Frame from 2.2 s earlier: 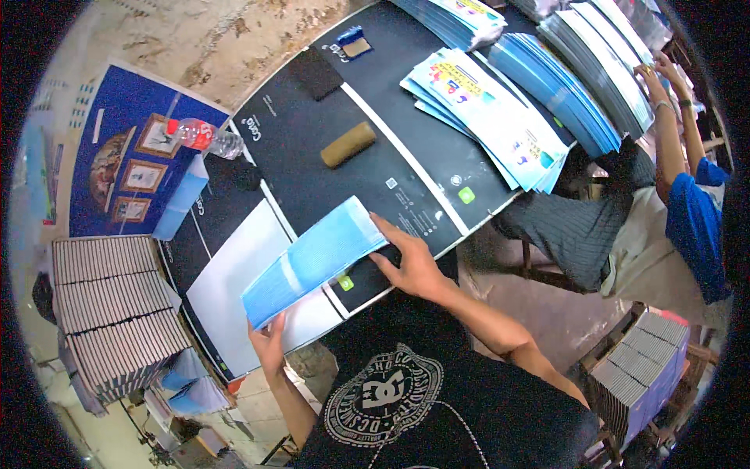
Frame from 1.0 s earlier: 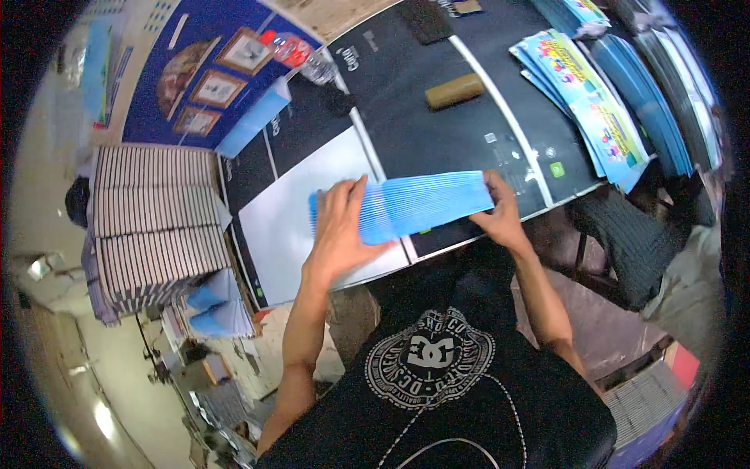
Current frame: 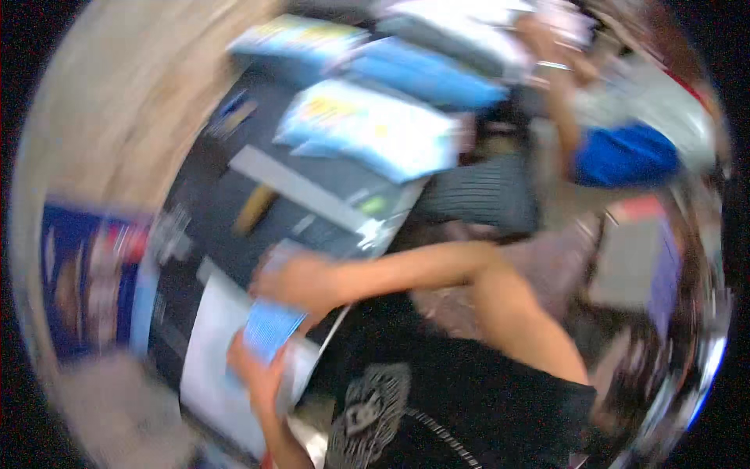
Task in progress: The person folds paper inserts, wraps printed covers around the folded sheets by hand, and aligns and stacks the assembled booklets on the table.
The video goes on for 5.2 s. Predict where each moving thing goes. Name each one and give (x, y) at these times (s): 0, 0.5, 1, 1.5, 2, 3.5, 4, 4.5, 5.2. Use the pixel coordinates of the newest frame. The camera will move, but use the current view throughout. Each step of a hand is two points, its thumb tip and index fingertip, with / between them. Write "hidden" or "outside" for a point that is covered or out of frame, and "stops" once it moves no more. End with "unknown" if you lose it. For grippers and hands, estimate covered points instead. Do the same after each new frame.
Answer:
stack of blue printed covers: (278, 317) (262, 294) (266, 307) (272, 315) (272, 313) (296, 319) (295, 316) (299, 315) (306, 299)
left hand: (282, 345)/(242, 332) (271, 329)/(230, 311) (268, 331)/(230, 321) (274, 333)/(248, 321) (273, 335)/(257, 331) (286, 256)/(258, 239) (256, 287)/(233, 270) (255, 278)/(236, 265) (292, 242)/(268, 222)
right hand: (305, 324)/(259, 293) (424, 316)/(427, 304) (490, 278)/(491, 271) (280, 337)/(249, 308) (303, 301)/(285, 278) (273, 287)/(263, 238) (272, 287)/(255, 248) (304, 294)/(283, 257) (296, 253)/(281, 238)

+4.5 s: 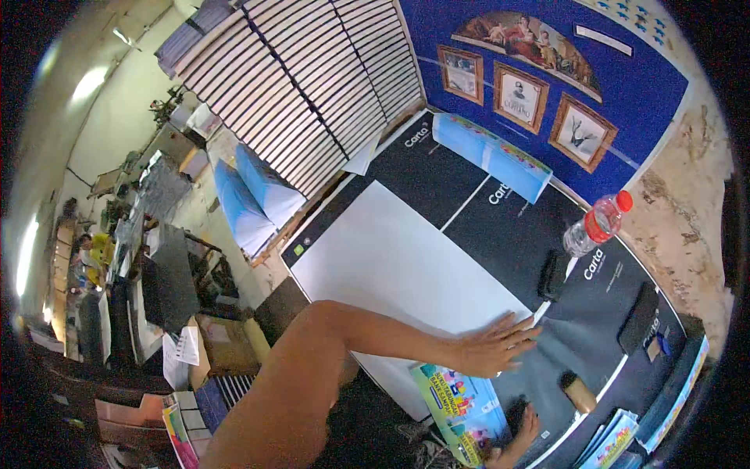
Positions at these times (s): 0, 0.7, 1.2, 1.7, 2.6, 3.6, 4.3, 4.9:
stack of blue printed covers: (466, 413) (475, 405) (468, 404) (459, 407) (466, 403) (486, 409) (484, 410) (495, 175)
left hand: (514, 367)/(532, 344) (532, 408)/(558, 391) (527, 397)/(550, 381) (510, 380)/(528, 367) (462, 399)/(504, 374) (429, 377)/(446, 328) (467, 417)/(491, 403) (501, 173)/(492, 154)
right hand: (488, 438)/(524, 406) (522, 417)/(540, 404) (537, 410)/(557, 389) (526, 433)/(550, 412) (476, 424)/(517, 407) (483, 454)/(531, 454) (493, 450)/(530, 451) (496, 446)/(518, 450)

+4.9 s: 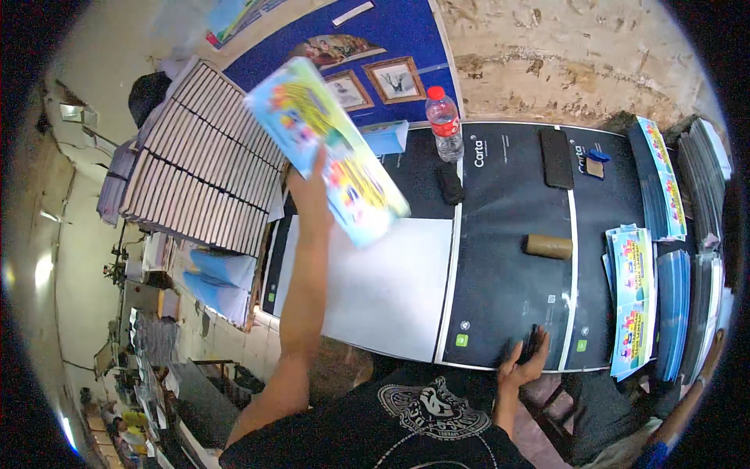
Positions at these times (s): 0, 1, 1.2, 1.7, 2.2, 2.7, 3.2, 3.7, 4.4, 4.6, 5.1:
stack of blue printed covers: (326, 152) (353, 147) (353, 145) (342, 180) (395, 258) (421, 303) (413, 323) (410, 324) (412, 306) stops
stack of blue printed covers: (377, 140) (377, 140) (355, 131) (339, 164) (397, 241) (422, 278) (416, 296) (414, 298) (414, 280) stops
left hand: (323, 149)/(319, 142) (359, 144)/(349, 141) (358, 146)/(349, 144) (333, 165)/(331, 172) (398, 280)/(396, 235) (381, 318)/(376, 263) (370, 331)/(339, 279) (374, 331)/(344, 282) (369, 323)/(343, 280) (367, 323)/(343, 282) (360, 321)/(339, 273)
right hand: (521, 342)/(545, 331) (519, 351)/(539, 340) (519, 351)/(540, 339) (524, 339)/(538, 330) (439, 329)/(451, 288) (478, 325)/(486, 263) (472, 361)/(513, 286) (469, 380)/(507, 302) (471, 335)/(501, 284) (473, 334)/(501, 284) (469, 329)/(501, 276)

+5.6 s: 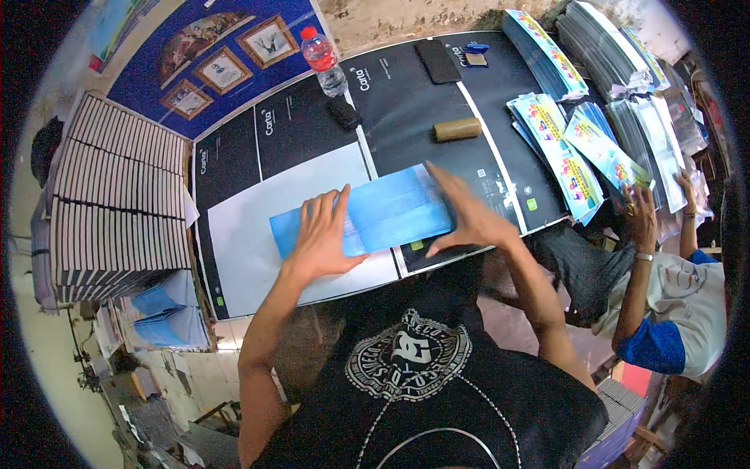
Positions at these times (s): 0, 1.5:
stack of blue printed covers: (360, 224) (387, 217)
stack of blue printed covers: (353, 199) (381, 196)
left hand: (363, 253)/(345, 186) (375, 240)/(367, 185)
right hand: (433, 242)/(432, 166) (646, 42)/(642, 40)

